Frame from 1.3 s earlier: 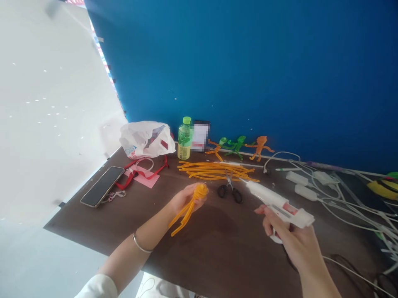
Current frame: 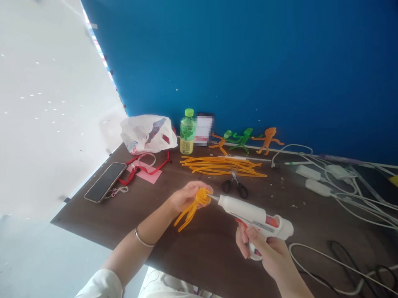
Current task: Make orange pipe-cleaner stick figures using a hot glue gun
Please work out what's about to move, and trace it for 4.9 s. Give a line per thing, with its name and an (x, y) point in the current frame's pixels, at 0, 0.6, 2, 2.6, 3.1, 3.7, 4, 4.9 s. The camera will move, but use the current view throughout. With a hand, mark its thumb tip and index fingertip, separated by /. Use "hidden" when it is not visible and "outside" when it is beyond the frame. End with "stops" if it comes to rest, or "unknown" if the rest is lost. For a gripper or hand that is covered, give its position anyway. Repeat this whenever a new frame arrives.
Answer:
white hot glue gun: (256, 221) (258, 223) (281, 216) (287, 221) stops
orange pipe-cleaner figure with coiled head and loose strands: (195, 204) (196, 204) (196, 200) (205, 207) stops
left hand: (197, 189)/(206, 190) (196, 189)/(205, 189) (198, 185)/(207, 186) (207, 195)/(215, 192) stops
right hand: (246, 225)/(243, 242) (247, 226)/(251, 254) (275, 223)/(280, 229) (230, 213)/(228, 209) (225, 207)/(223, 205) (226, 204)/(225, 206) (224, 203)/(224, 207) (223, 201)/(224, 205)

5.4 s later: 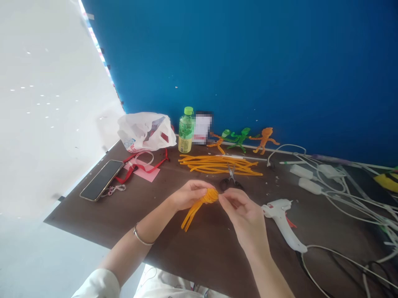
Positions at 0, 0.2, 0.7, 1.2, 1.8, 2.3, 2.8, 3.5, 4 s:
right hand: (220, 196)/(220, 198) (217, 191)/(216, 189) (221, 193)/(220, 193) (221, 194)/(220, 195) (220, 196)/(219, 197) (219, 198)/(218, 199) stops

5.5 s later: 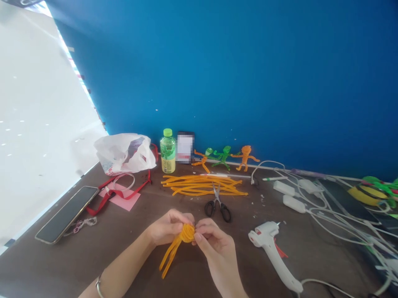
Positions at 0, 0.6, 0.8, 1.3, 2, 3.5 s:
orange pipe-cleaner figure with coiled head and loose strands: (181, 240) (181, 238) (181, 239) (181, 239) (182, 238) (182, 218)
left hand: (182, 227)/(190, 225) (182, 227)/(191, 225) (183, 226)/(191, 224) (182, 226)/(190, 225) (181, 227)/(189, 224) (186, 207)/(195, 205)
right hand: (195, 234)/(195, 237) (196, 233)/(195, 235) (196, 232)/(195, 235) (196, 232)/(195, 234) (195, 234)/(195, 237) (209, 213)/(211, 214)

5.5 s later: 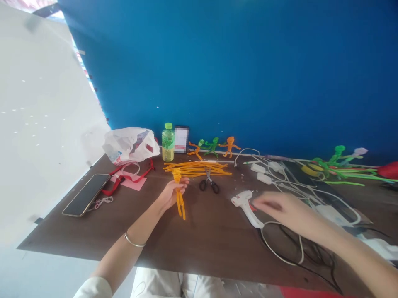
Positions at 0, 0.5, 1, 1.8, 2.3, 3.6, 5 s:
orange pipe-cleaner figure with coiled head and loose strands: (178, 187) (190, 179) (193, 175) (197, 182) (195, 183) (193, 182) (191, 187)
left hand: (185, 184)/(187, 179) (195, 179)/(197, 177) (191, 179)/(194, 181) (191, 186)/(193, 184) (192, 188)/(193, 177) (193, 182)/(194, 180) (191, 179)/(196, 186)

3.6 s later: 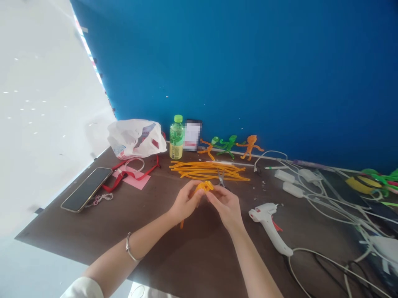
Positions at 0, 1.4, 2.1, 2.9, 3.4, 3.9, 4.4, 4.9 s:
left hand: (202, 189)/(204, 186) (200, 186)/(206, 193) (203, 190)/(208, 190) (205, 194)/(201, 186) (205, 194)/(202, 186) (203, 192)/(203, 186) (204, 198)/(210, 190) (205, 193)/(208, 186)
right hand: (207, 192)/(207, 187) (208, 192)/(210, 188) (206, 193)/(207, 183) (210, 191)/(212, 188) (211, 192)/(210, 193) (216, 189)/(214, 189) (216, 190)/(213, 191) (219, 187)/(219, 187)

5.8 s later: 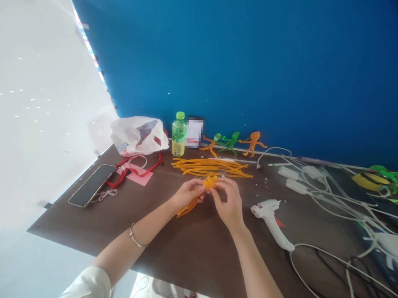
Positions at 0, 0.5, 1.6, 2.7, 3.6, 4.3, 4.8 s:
left hand: (206, 187)/(206, 185) (206, 186)/(206, 182) (199, 184)/(204, 178) (203, 195)/(208, 184) (202, 194)/(208, 187) (205, 189)/(209, 181) (205, 184)/(207, 183)
right hand: (215, 188)/(213, 185) (218, 185)/(218, 187) (214, 189)/(210, 182) (208, 189)/(207, 185) (208, 194)/(205, 188) (211, 190)/(207, 185) (211, 187)/(214, 182)

